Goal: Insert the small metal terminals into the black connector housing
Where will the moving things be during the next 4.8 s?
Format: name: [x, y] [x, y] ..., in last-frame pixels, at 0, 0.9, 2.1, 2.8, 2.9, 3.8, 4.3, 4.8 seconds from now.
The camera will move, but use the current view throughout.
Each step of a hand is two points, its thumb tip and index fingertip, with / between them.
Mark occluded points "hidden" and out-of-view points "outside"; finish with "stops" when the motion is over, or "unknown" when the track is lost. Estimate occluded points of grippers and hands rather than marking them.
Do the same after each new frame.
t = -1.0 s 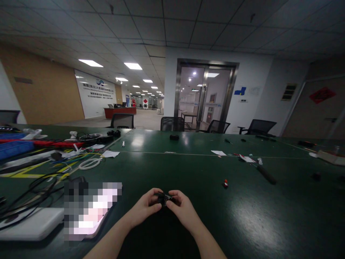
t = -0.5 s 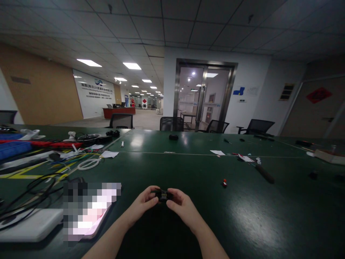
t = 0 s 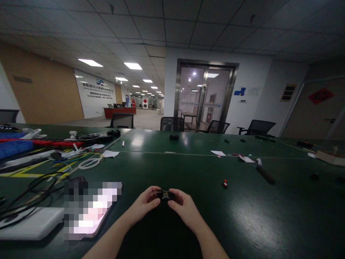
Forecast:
black connector housing: [165, 195] [164, 203] stops
small metal terminal: [165, 195] [165, 202] [165, 204] [166, 205] [166, 203] [180, 184] [185, 182] [185, 182]
left hand: [161, 201]/[163, 191] [160, 208]/[164, 197] stops
right hand: [169, 203]/[168, 190] [171, 208]/[169, 195] [169, 210]/[167, 199] [168, 210]/[165, 203] [168, 209]/[165, 202] [181, 187]/[181, 180] [186, 184]/[186, 179] [187, 184]/[186, 180]

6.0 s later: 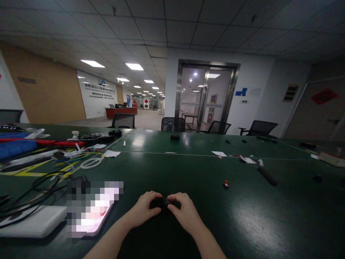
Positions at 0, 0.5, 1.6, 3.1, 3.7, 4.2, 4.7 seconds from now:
right hand: [170, 206]/[167, 200] [169, 209]/[164, 202] [179, 203]/[172, 197] [180, 204]/[172, 198] [174, 203]/[171, 198] [170, 210]/[168, 202] [169, 209]/[167, 204]

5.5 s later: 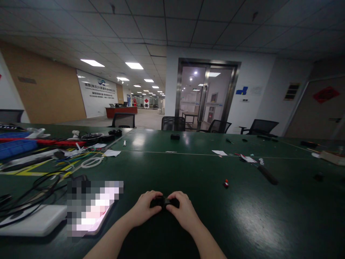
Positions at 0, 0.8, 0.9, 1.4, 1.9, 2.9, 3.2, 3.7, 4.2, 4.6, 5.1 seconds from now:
small metal terminal: [168, 202] [178, 186] [179, 185] [183, 183] [183, 183] [183, 183] [183, 182] [183, 182] [182, 183] [180, 185] [170, 197]
right hand: [170, 207]/[167, 200] [179, 189]/[178, 182] [180, 189]/[178, 181] [184, 186]/[182, 179] [184, 187]/[182, 179] [185, 186]/[182, 179] [186, 185]/[182, 178] [186, 185]/[182, 178] [185, 185]/[184, 179] [182, 188]/[181, 181] [173, 200]/[170, 194]

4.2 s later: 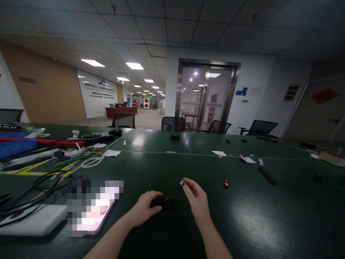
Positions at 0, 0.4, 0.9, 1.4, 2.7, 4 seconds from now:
small metal terminal: [182, 183] [180, 185] [170, 197] [167, 205] stops
right hand: [185, 185]/[184, 179] [182, 188]/[181, 181] [173, 200]/[170, 194] [169, 209]/[164, 203] [173, 210]/[168, 196] [169, 208]/[167, 201]

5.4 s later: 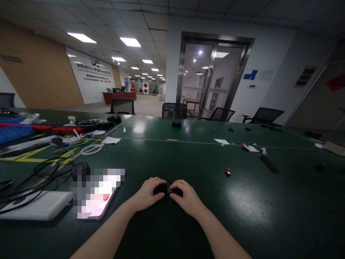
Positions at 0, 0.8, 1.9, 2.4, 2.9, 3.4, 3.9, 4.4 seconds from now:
small metal terminal: [169, 191] [171, 186] [179, 177] [181, 175] stops
right hand: [171, 195]/[169, 190] [173, 190]/[172, 185] [181, 180]/[179, 174] [183, 178]/[182, 171] stops

